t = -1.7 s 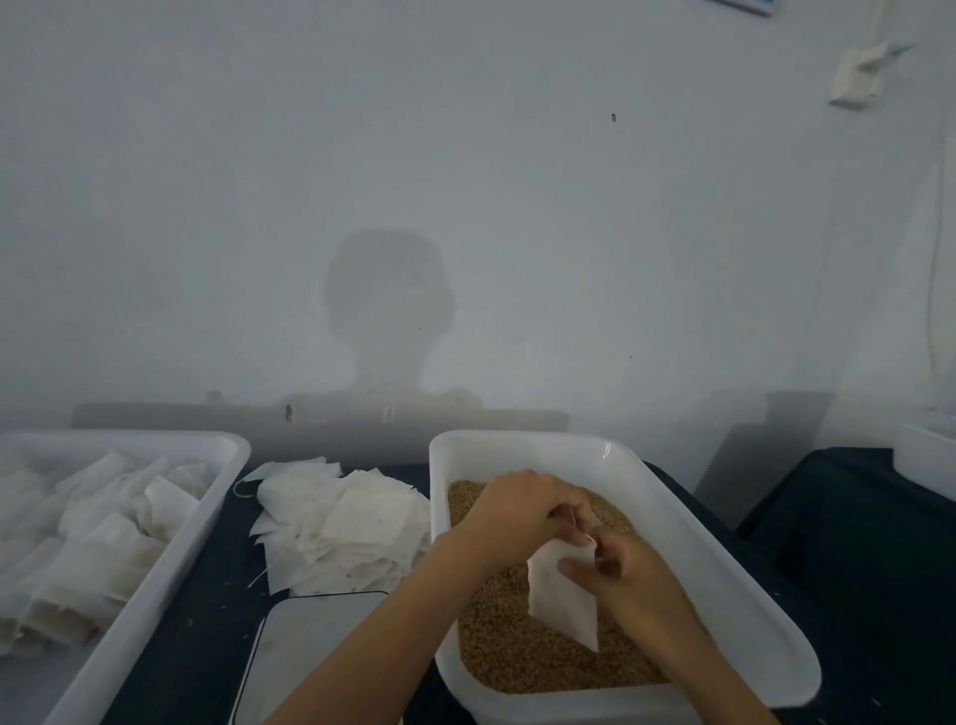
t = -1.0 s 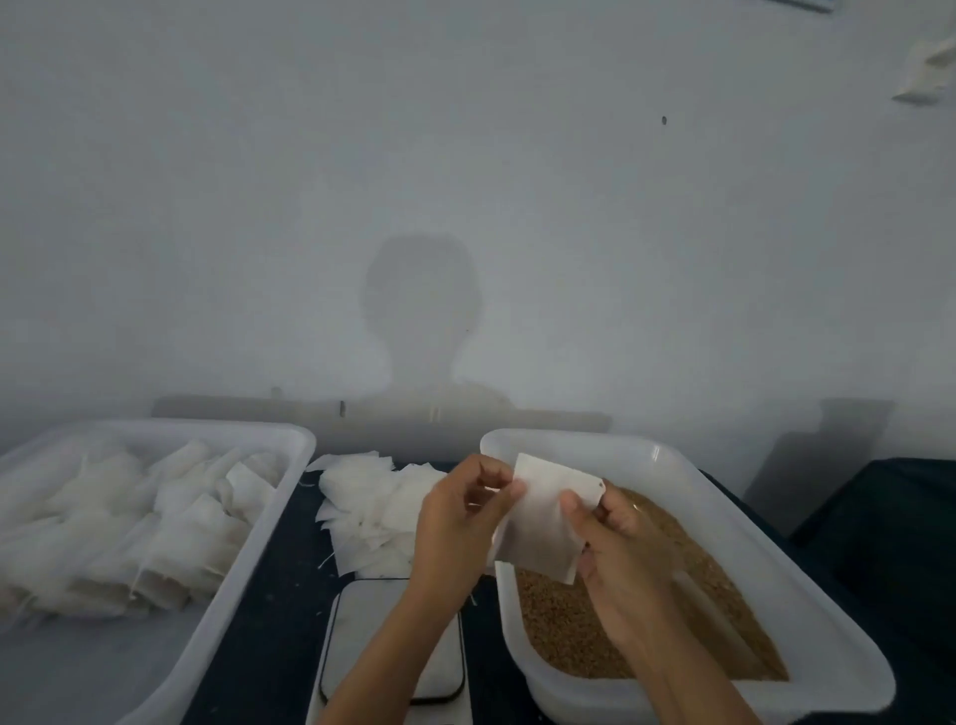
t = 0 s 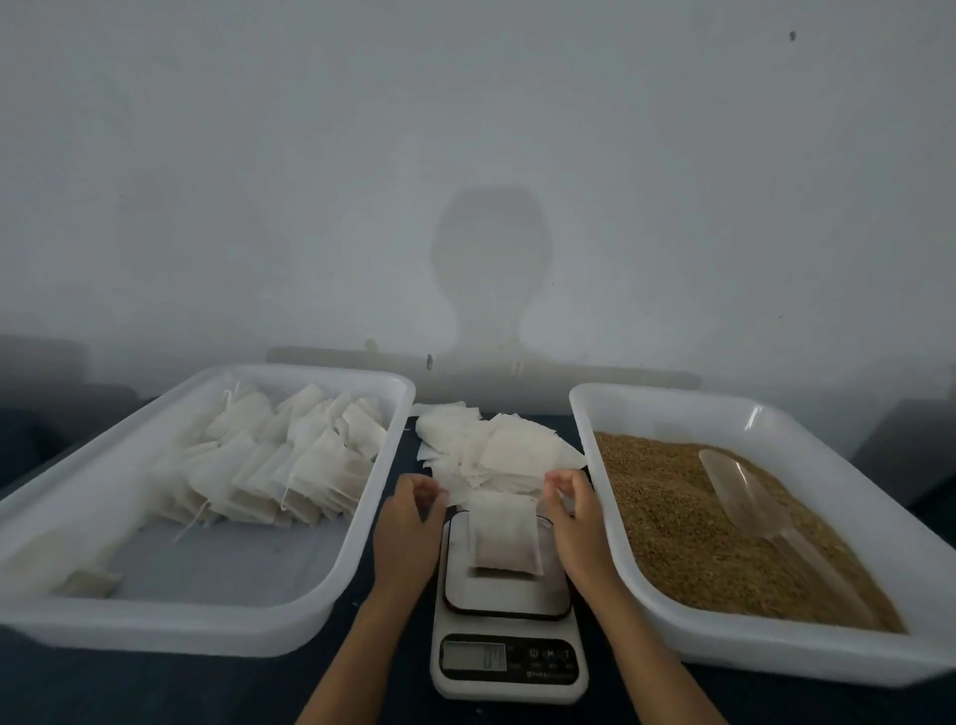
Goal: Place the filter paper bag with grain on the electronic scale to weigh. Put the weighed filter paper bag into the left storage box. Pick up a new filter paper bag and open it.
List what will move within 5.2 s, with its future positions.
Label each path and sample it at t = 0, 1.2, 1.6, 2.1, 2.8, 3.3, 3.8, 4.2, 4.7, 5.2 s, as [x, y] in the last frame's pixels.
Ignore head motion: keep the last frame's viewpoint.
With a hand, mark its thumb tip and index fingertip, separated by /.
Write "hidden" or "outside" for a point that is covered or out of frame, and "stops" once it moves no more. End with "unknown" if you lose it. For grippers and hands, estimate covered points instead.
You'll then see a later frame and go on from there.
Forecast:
white filter paper bag: [505, 532] [505, 533] [491, 500] [239, 493] [143, 530] [74, 556] [74, 556] [74, 556] [74, 556] hidden
white filter paper bag: hidden hidden hidden hidden hidden hidden hidden [515, 441] [604, 380] [727, 446]
left hand: [445, 493]/[438, 489] [498, 509]/[482, 488] [496, 477]/[481, 458] [232, 457]/[218, 460] [80, 526]/[92, 500] [327, 430]/[320, 424] [367, 435]/[367, 442] [364, 434]/[367, 441] [422, 402]/[424, 409] [716, 421]/[709, 439]
right hand: [543, 487]/[541, 480] [521, 502]/[525, 482] [501, 463]/[495, 449] [281, 450]/[274, 434] [110, 587]/[79, 584] [460, 419]/[447, 417] [481, 466]/[506, 444] [494, 465]/[496, 447] [637, 362]/[641, 374] [738, 450]/[742, 463]

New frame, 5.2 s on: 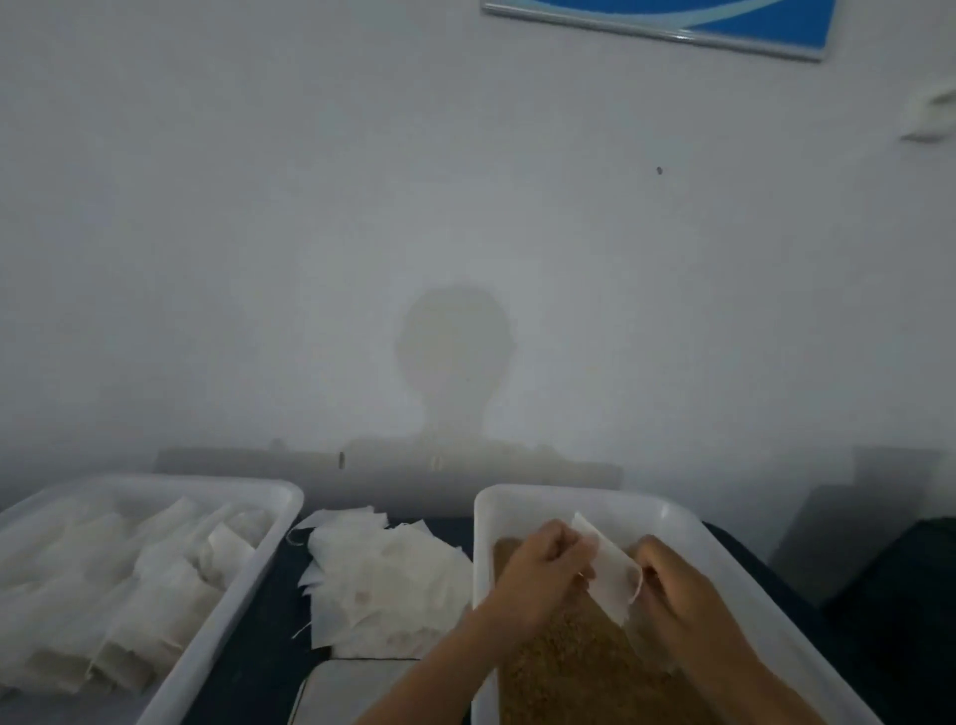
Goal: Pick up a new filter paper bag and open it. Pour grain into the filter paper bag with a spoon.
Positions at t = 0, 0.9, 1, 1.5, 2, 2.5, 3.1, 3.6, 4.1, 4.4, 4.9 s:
white filter paper bag: [606, 570] [606, 598] [605, 603] [609, 635] [600, 611] [569, 637] [556, 595] [584, 626] [587, 647] [587, 650] [576, 635]
clear plastic scoop: [648, 640] [648, 640] [648, 640] [648, 640] [648, 623] [674, 629] [624, 644] [682, 605] [674, 606] [661, 593] [671, 573]
left hand: [593, 541]/[586, 562] [610, 576]/[611, 615] [606, 578]/[613, 615] [589, 586]/[600, 608] [591, 594]/[583, 601] [554, 564]/[553, 545] [546, 559]/[558, 550] [573, 594]/[585, 591] [601, 617]/[594, 610] [602, 622]/[593, 610] [584, 590]/[579, 595]
right hand: [621, 571]/[623, 588] [625, 574]/[614, 620] [616, 572]/[608, 618] [612, 601]/[606, 620] [632, 651]/[665, 612] [693, 621]/[714, 641] [646, 634]/[647, 648] [722, 620]/[742, 625] [707, 600]/[716, 592] [698, 574]/[697, 568] [704, 584]/[707, 576]

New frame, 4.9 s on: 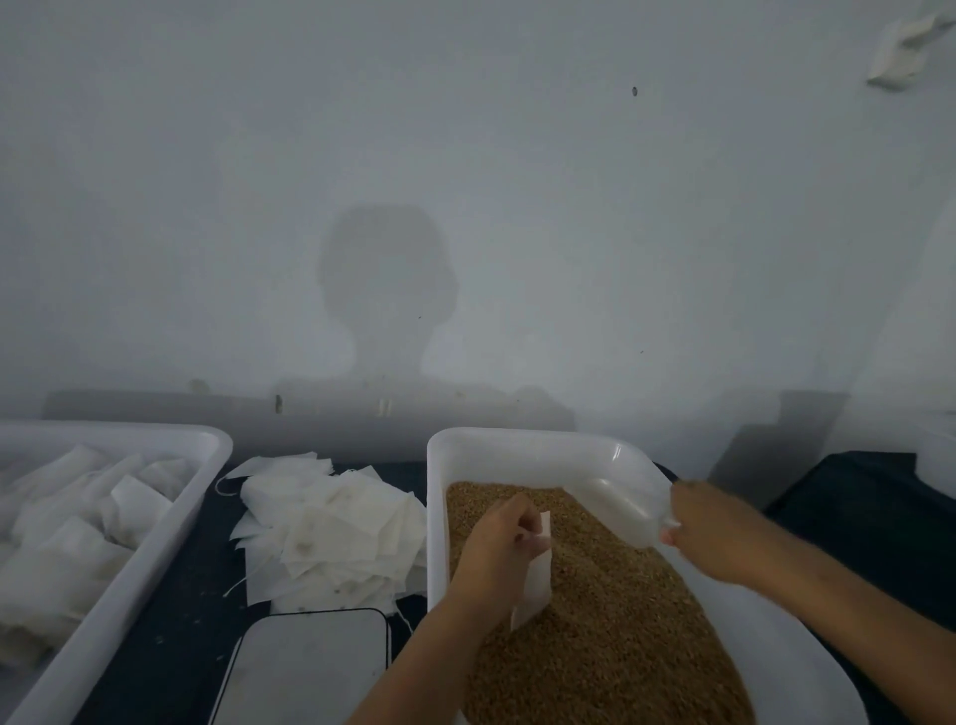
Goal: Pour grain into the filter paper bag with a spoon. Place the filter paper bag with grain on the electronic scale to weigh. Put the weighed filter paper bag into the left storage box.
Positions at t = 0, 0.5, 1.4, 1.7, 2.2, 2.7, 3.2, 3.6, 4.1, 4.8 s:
white filter paper bag: [535, 576] [543, 546] [335, 585] [320, 640] [317, 647] [317, 647] [327, 640] [266, 575] outside outside
clear plastic scoop: [630, 511] [601, 578] stops
left hand: [544, 531]/[541, 537] [537, 500]/[530, 507] [326, 572]/[288, 602] [316, 624]/[279, 644] [231, 618]/[220, 618] [217, 617]/[214, 614] [324, 611]/[294, 571] [271, 538]/[248, 570] outside outside
right hand: [662, 520]/[663, 512] [583, 547]/[573, 524] [357, 554]/[356, 548] [327, 611]/[338, 633] [376, 597]/[367, 588] [384, 596]/[378, 582] [341, 595]/[346, 570] [266, 530]/[250, 519] outside outside

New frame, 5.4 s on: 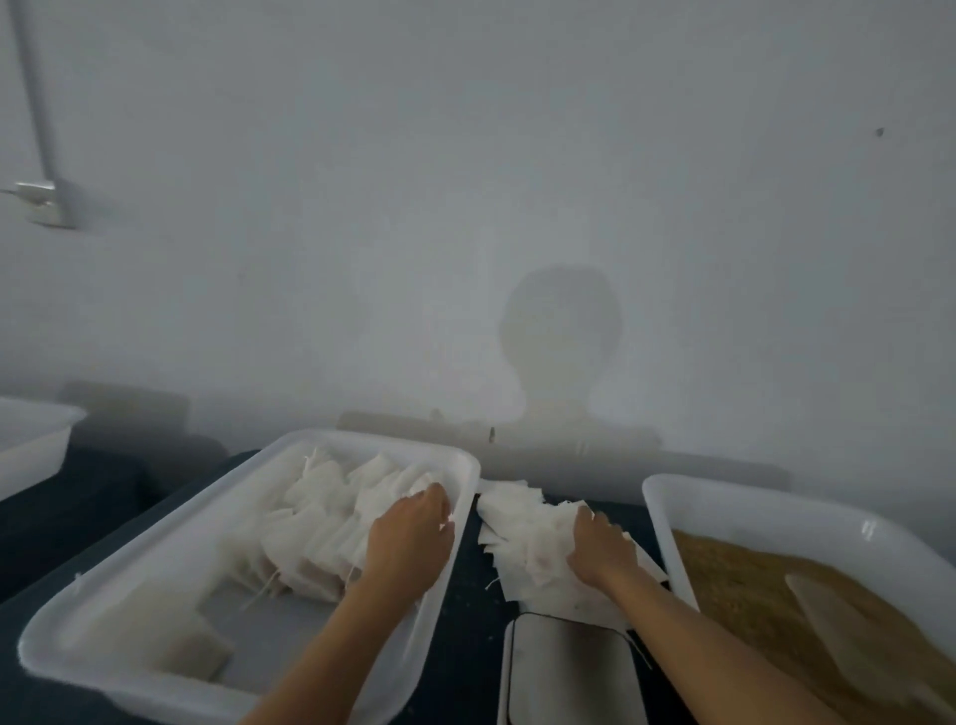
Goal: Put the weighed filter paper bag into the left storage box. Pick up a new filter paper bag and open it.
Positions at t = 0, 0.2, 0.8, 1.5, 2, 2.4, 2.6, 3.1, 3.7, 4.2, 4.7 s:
white filter paper bag: [565, 535] [565, 535] [692, 482] [815, 626] [827, 630] [836, 635] [839, 640] [824, 667] [821, 650] [828, 660] [831, 665]
left hand: [449, 503]/[446, 498] [443, 510]/[447, 512] [646, 530]/[632, 503] [803, 593]/[797, 598] [827, 580]/[841, 616] [857, 599]/[840, 621] [855, 613]/[848, 634] [850, 624]/[834, 641] [818, 599]/[836, 626] [823, 592]/[836, 632] [819, 612]/[820, 633]
right hand: [577, 547]/[584, 503] [601, 544]/[590, 517] [740, 486]/[747, 494] [837, 563]/[849, 610] [827, 579]/[790, 594] [828, 584]/[795, 589] [822, 586]/[800, 590] [822, 596]/[821, 623] [827, 603]/[815, 600] stops

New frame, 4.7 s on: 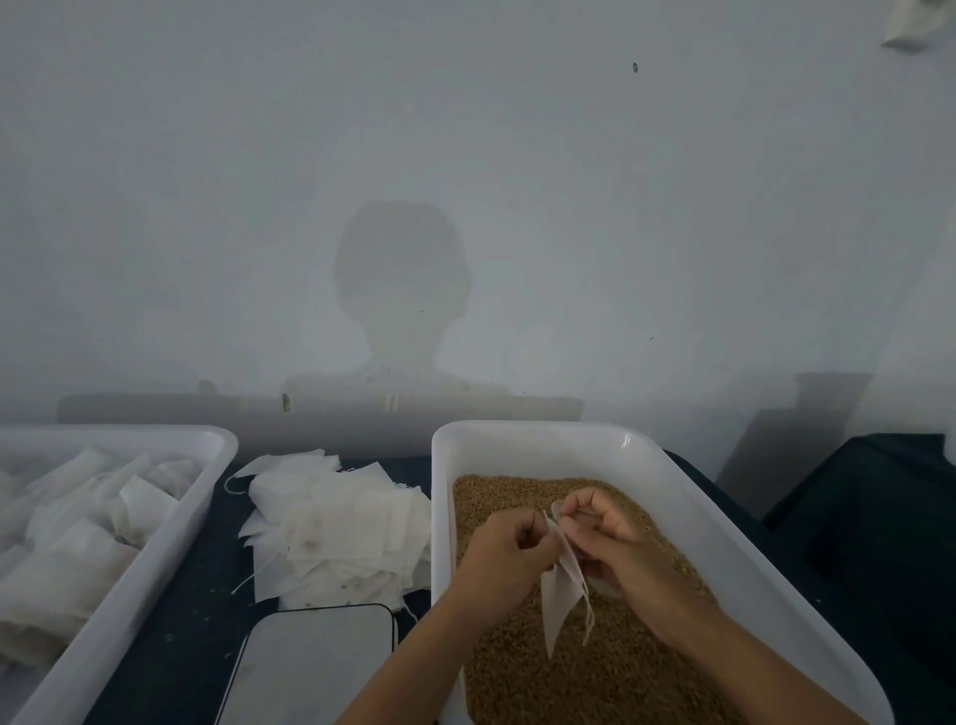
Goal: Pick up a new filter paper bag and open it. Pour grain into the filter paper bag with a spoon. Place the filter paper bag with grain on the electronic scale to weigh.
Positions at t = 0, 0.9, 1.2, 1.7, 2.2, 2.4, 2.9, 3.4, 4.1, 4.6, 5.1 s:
white filter paper bag: [562, 587] [549, 560] [545, 598] [511, 513] [526, 530] [507, 566] [518, 573] [519, 573] [517, 551] [511, 484] [383, 520]
clear plastic scoop: [605, 586] [601, 557] [593, 562] [652, 593] [598, 561] [623, 527] [619, 531] [608, 515] [629, 549] [610, 580] [610, 580]
left hand: [558, 537]/[553, 560] [555, 534]/[560, 532] [526, 510]/[527, 502] [497, 543]/[518, 487] [502, 522]/[525, 502] [511, 526]/[527, 519] [544, 537]/[551, 525] [539, 539]/[542, 531] [516, 503]/[517, 518] [500, 439]/[489, 462] [342, 470]/[337, 495]
right hand: [557, 529]/[551, 524] [593, 584]/[623, 563] [608, 596]/[615, 590] [685, 576]/[707, 591] [624, 560]/[623, 576] [655, 536]/[678, 553] [661, 521]/[671, 523] [649, 501]/[674, 507] [655, 563]/[668, 588] [542, 483]/[526, 477] [401, 474]/[413, 511]

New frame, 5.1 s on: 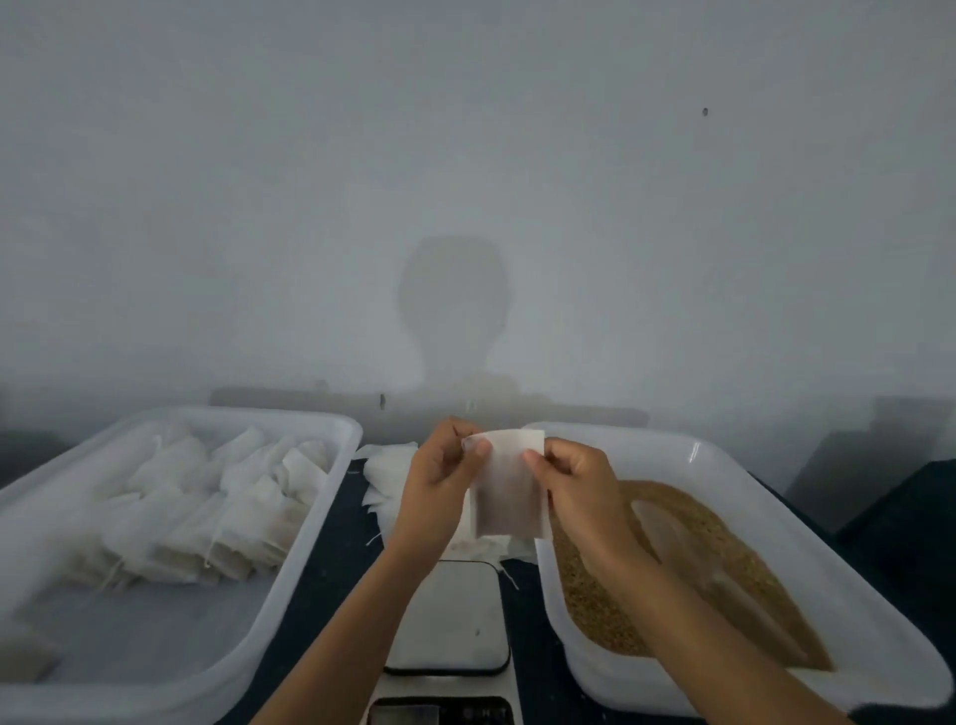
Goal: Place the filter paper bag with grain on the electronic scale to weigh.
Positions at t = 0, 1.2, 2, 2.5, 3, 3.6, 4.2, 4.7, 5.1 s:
white filter paper bag: [509, 483] [440, 578] [444, 577] [437, 564] [581, 490] [669, 517] [671, 534] [654, 557] [593, 504]
left hand: [481, 442]/[481, 459] [360, 543]/[371, 532] [410, 534]/[423, 530] [448, 523]/[432, 511] [580, 444]/[559, 467] [622, 506]/[614, 522] [630, 495]/[624, 506] [650, 506]/[649, 505] [576, 468]/[561, 425]
right hand: [523, 449]/[530, 480] [496, 546]/[493, 536] [465, 543]/[466, 531] [451, 519]/[451, 498] [597, 494]/[567, 487] [675, 527]/[680, 498] [669, 557]/[677, 533] [659, 522]/[658, 528] [603, 465]/[602, 482]

